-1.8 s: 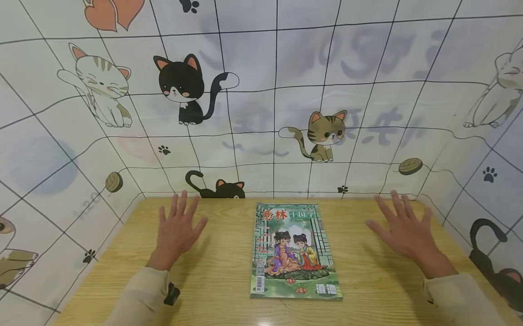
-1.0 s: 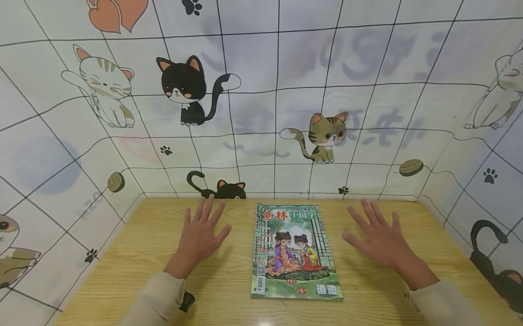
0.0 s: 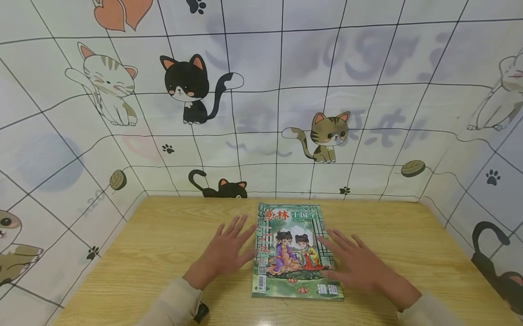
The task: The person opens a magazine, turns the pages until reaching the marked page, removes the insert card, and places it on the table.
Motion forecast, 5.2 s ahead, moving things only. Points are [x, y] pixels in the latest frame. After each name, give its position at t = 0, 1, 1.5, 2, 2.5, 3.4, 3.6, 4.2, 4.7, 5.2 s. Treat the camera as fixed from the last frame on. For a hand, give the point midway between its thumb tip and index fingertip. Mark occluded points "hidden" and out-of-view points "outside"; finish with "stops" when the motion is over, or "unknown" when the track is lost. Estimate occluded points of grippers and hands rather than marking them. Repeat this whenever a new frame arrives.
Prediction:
illustrated magazine with green cover: [294, 249] [294, 249] [295, 249] [295, 249] [295, 248] [295, 249] [294, 247] [294, 246] [292, 247] [281, 244]
left hand: [258, 238] [282, 278] stops
right hand: [324, 254] [327, 274] [328, 274] [327, 272] [325, 264] [333, 239] [333, 239] [322, 274] stops

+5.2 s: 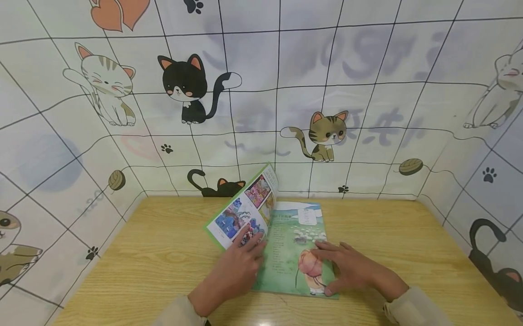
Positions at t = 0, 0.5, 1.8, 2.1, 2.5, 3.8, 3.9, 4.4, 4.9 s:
illustrated magazine with green cover: [279, 243] [274, 243] [269, 245] stops
left hand: [262, 264] [265, 260] [264, 259] [265, 260] [267, 260] [270, 262] [270, 262] [270, 254] [273, 259]
right hand: [321, 272] [321, 273] [322, 271] [322, 271] [320, 267] [311, 243] [311, 242] [322, 226] [322, 270]

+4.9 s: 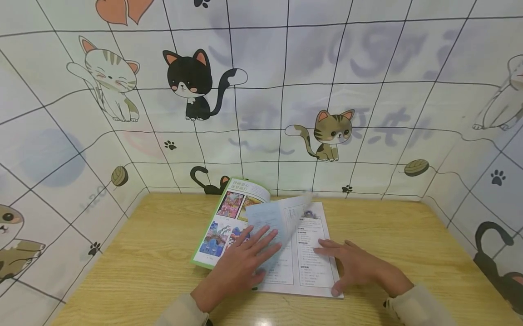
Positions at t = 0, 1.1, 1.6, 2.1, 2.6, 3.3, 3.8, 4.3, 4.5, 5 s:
left hand: [276, 258] [269, 266] [270, 265] [270, 265] [270, 265] [276, 273] [275, 272] [274, 262] [279, 256] [280, 261]
right hand: [325, 270] [327, 271] [327, 272] [326, 271] [326, 270] [321, 263] [316, 248] [319, 238] [324, 231] [326, 261]

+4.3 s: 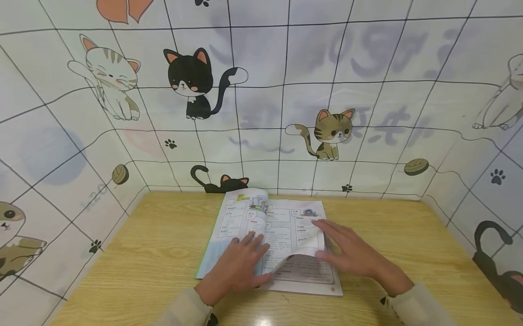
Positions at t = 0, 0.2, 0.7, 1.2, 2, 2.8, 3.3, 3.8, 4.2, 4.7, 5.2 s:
left hand: [274, 260] [278, 255] [280, 260] [271, 267] [267, 265] [268, 265] [270, 265] [275, 272] unknown
right hand: [319, 236] [324, 230] [326, 259] [326, 268] [327, 269] [326, 268] [324, 265] [321, 261] [320, 258] [321, 248] [323, 240]

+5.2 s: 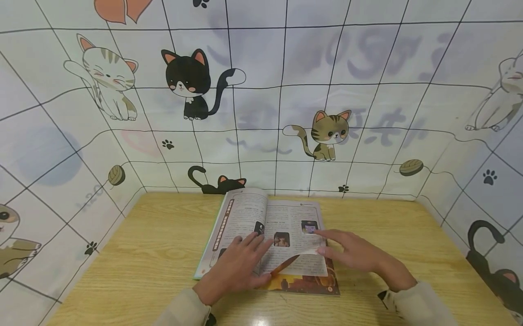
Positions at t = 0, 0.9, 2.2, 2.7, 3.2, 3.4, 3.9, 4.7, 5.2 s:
left hand: [276, 257] [281, 264] [267, 267] [265, 264] [262, 265] [262, 265] [262, 266] [272, 273] [272, 270]
right hand: [321, 239] [324, 252] [325, 269] [325, 269] [325, 269] [326, 269] [324, 266] [319, 257] [319, 255]

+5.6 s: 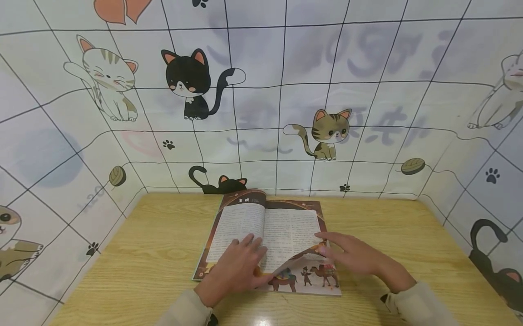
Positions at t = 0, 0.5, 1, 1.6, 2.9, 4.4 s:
left hand: [271, 266] [283, 259] [278, 263] [273, 271] [267, 267] [274, 275]
right hand: [322, 242] [330, 231] [326, 266] [328, 270] [327, 270] [323, 264]

